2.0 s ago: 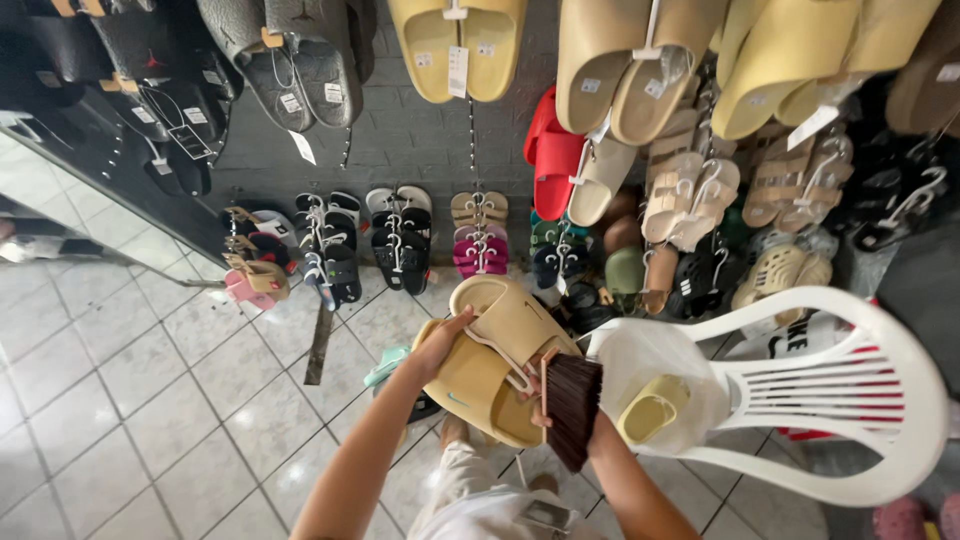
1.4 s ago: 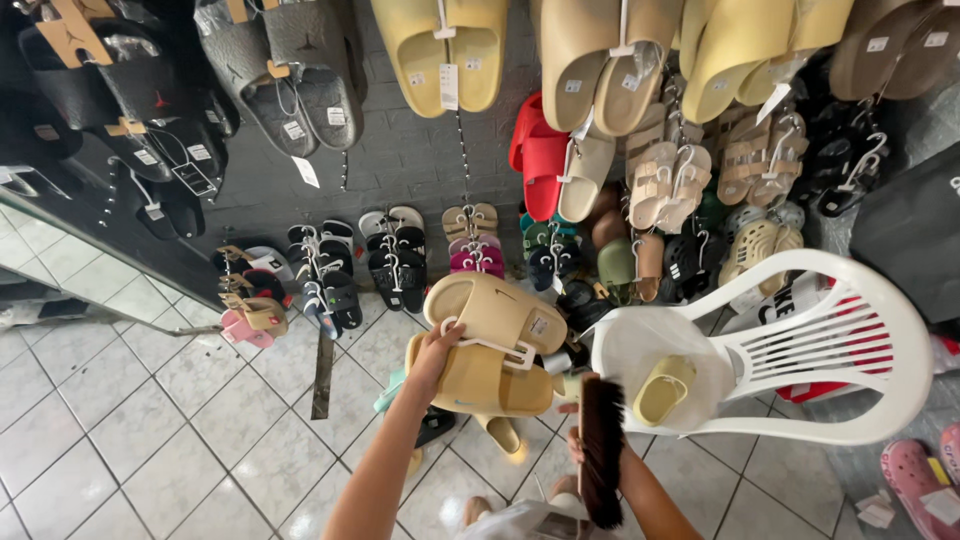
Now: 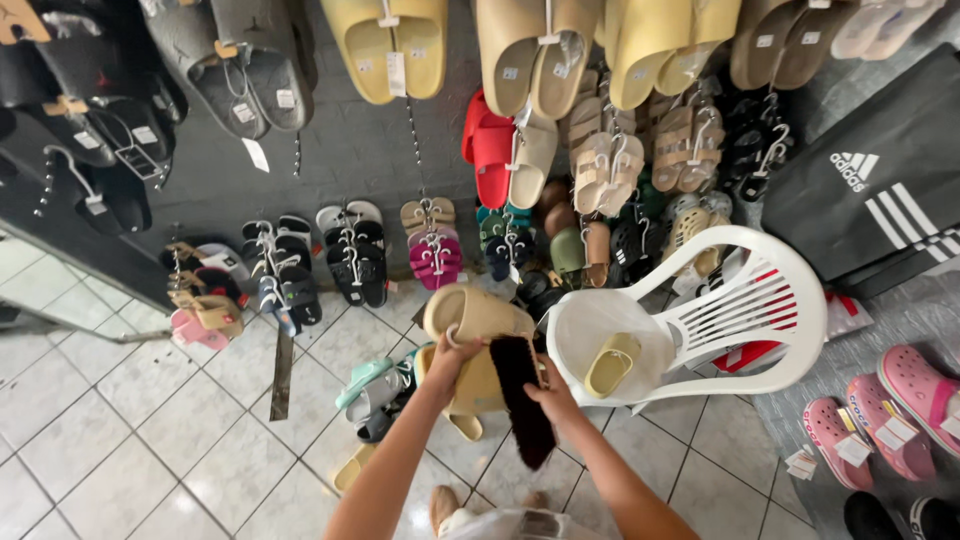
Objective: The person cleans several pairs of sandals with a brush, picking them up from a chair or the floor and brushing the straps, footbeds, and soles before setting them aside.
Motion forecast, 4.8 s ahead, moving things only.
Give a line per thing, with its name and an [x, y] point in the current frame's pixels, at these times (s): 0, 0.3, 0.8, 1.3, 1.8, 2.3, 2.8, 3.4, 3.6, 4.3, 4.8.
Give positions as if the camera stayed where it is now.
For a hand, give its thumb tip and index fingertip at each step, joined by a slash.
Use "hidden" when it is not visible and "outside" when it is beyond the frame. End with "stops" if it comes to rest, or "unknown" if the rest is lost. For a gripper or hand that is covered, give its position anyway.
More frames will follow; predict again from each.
wooden brush with dark bristles: [522, 399] [528, 403] [520, 411] [514, 413] [511, 416] [499, 404] [507, 395] [530, 389] [530, 381] stops
yellow and beige slide pair on a white hanger: [474, 348] [469, 345] [465, 349] [464, 352] [460, 352] [450, 336] [449, 320] [439, 326] [438, 322] stops
left hand: [495, 343]/[471, 332] [476, 327]/[463, 325] [468, 333]/[459, 332] [465, 336]/[456, 336] [457, 334]/[453, 339] [441, 317]/[440, 319] [435, 302]/[445, 311] [424, 296]/[420, 302] [426, 290]/[431, 300] [425, 316]/[436, 305] [432, 313]/[435, 310]
right hand: [519, 387]/[530, 354] [525, 379]/[514, 353] [498, 367]/[491, 356] [489, 372]/[492, 363] [485, 375]/[487, 364] [485, 360]/[479, 350] [496, 357]/[494, 356] [490, 364]/[490, 360] [501, 361]/[492, 353] [506, 360]/[498, 360] [500, 361]/[489, 343]

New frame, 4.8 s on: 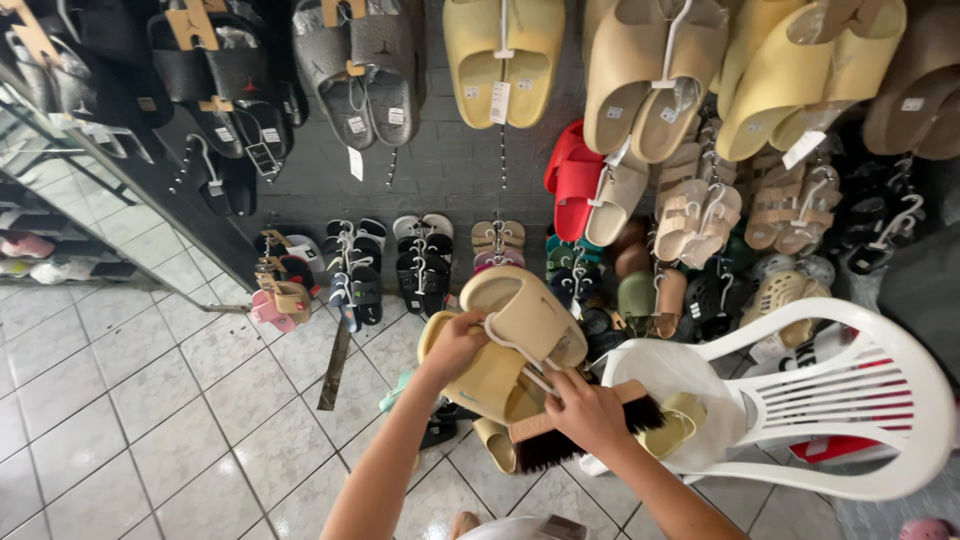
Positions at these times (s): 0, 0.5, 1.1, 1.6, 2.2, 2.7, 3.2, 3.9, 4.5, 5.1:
wooden brush with dark bristles: [585, 428] [564, 434] [548, 411] [534, 441] [525, 433] [562, 440] [546, 415] [526, 415] [536, 421] [540, 423]
yellow and beige slide pair on a white hanger: [504, 345] [518, 349] [504, 318] [502, 343] [505, 334] [466, 292] [498, 313] [501, 321] [515, 333] [515, 340]
left hand: [496, 340]/[499, 337] [498, 350]/[502, 349] [495, 314]/[494, 311] [494, 334]/[495, 332] [486, 331]/[490, 321] [439, 290]/[442, 283] [479, 308]/[485, 297] [492, 288]/[507, 310] [524, 373]/[534, 321] [531, 345]/[528, 339]
right hand: [557, 401]/[549, 381] [551, 401]/[540, 390] [548, 375]/[545, 371] [535, 396]/[535, 387] [532, 389]/[530, 387] [576, 392]/[574, 388] [537, 363]/[536, 372] [554, 370]/[551, 364] [556, 381]/[555, 366] [549, 383]/[547, 368]

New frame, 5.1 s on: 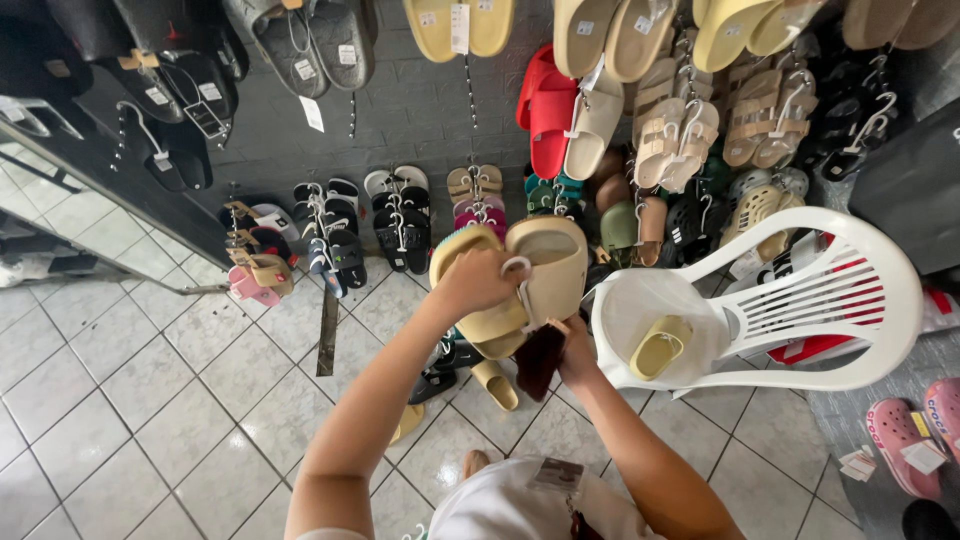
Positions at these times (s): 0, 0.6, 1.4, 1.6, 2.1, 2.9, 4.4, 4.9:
wooden brush with dark bristles: [540, 360] [550, 342] [609, 392] [576, 356] [551, 321] [554, 304] [505, 267] [508, 278]
yellow and beige slide pair on a white hanger: [509, 282] [530, 257] [506, 265] [499, 249] [472, 208] [489, 164] [461, 74] [464, 90]
left hand: [525, 284]/[522, 280] [536, 272]/[536, 269] [513, 257]/[514, 263] [504, 242]/[504, 245] [486, 207]/[490, 215] [502, 159]/[502, 160] [441, 45]/[453, 22] [460, 84]/[453, 64]
right hand: [545, 321]/[542, 307] [550, 307]/[549, 302] [593, 338]/[571, 350] [578, 305]/[553, 314] [576, 274]/[541, 289] [566, 258]/[543, 280] [515, 236]/[498, 255] [518, 245]/[500, 268]

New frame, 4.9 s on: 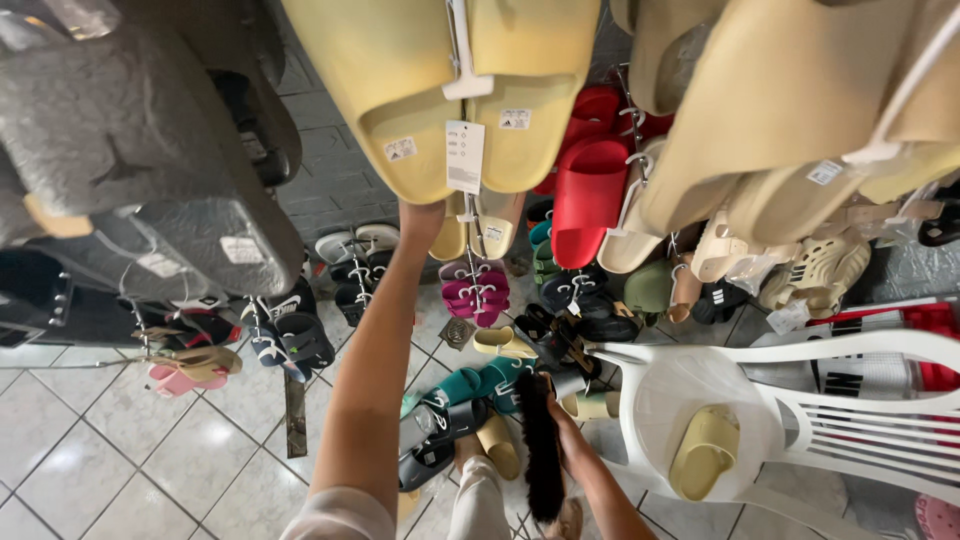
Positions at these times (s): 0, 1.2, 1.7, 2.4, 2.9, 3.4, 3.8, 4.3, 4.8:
wooden brush with dark bristles: [540, 445] outside outside outside outside outside outside outside [557, 412]
left hand: [458, 182]/[446, 152] outside outside outside outside outside outside [478, 510]/[479, 519] [509, 382]/[509, 369]
right hand: [551, 400]/[524, 415] outside outside outside outside outside outside outside/[622, 513] [568, 391]/[565, 377]

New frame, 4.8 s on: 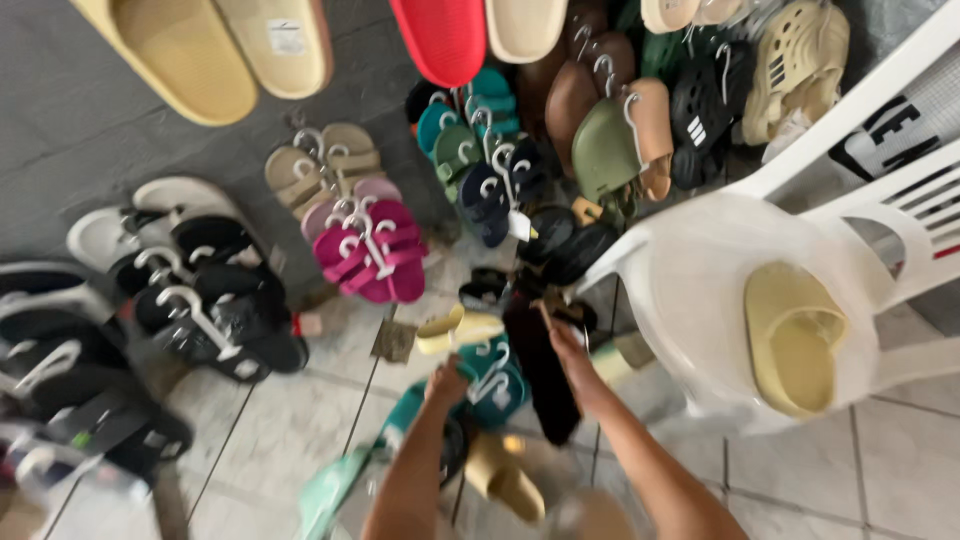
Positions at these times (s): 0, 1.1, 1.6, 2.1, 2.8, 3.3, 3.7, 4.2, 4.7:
wooden brush with dark bristles: [542, 372] [553, 419] [565, 435] [555, 433] [585, 395] [589, 512] outside outside hidden
teal slide pair on a white hanger: [487, 381] [487, 381] [487, 381] [487, 387] [481, 415] [418, 461] outside outside hidden
left hand: [471, 376]/[467, 360] [512, 378]/[494, 353] [504, 409]/[502, 368] [503, 389]/[509, 371] [494, 420]/[500, 397] [485, 472]/[488, 409] outside outside unknown
right hand: [542, 329]/[533, 318] [554, 375]/[543, 364] [552, 387]/[549, 385] [554, 387]/[543, 383] [597, 355]/[572, 350] [584, 344]/[544, 347] outside/[794, 483] outside unknown

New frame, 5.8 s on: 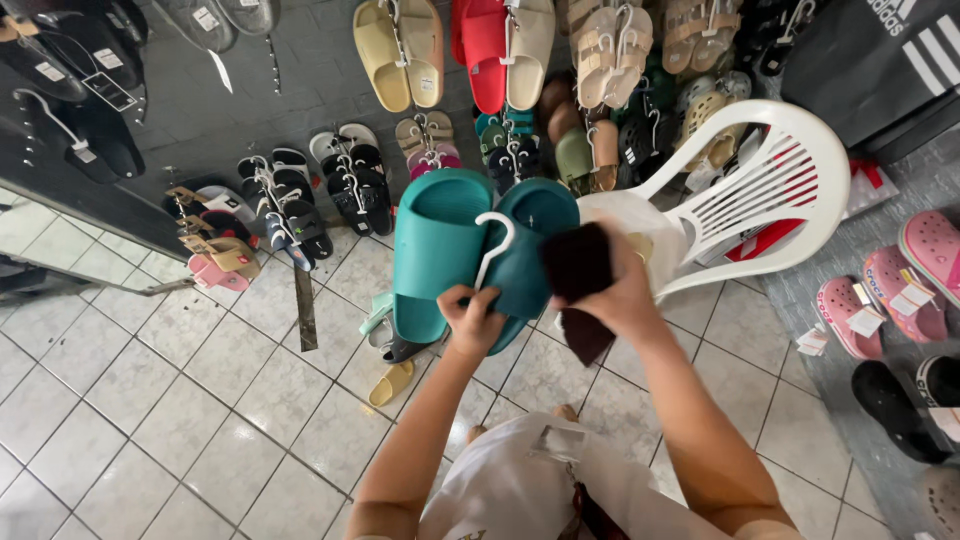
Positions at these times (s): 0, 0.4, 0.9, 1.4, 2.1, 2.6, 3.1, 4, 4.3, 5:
wooden brush with dark bristles: [582, 289] [530, 300] [537, 305] [541, 306] [550, 309] [551, 311] [549, 311] [547, 318] [544, 318] [552, 321]
teal slide pair on a white hanger: [480, 262] [469, 270] [471, 287] [478, 287] [482, 297] [485, 302] [487, 305] [506, 309] stops
left hand: [492, 313]/[501, 295] [511, 330]/[514, 318] [514, 338]/[519, 336] [519, 342]/[523, 333] [520, 344]/[529, 332] [523, 349]/[530, 338] [522, 349]/[528, 337] [522, 379]/[526, 351] stops
right hand: [547, 325]/[583, 235] [508, 308]/[517, 272] [522, 301]/[527, 286] [522, 297]/[530, 282] [533, 287]/[541, 272] [537, 283]/[550, 277] [538, 287]/[551, 281] [536, 297]/[551, 286] [534, 299]/[551, 287] [543, 303]/[556, 292]

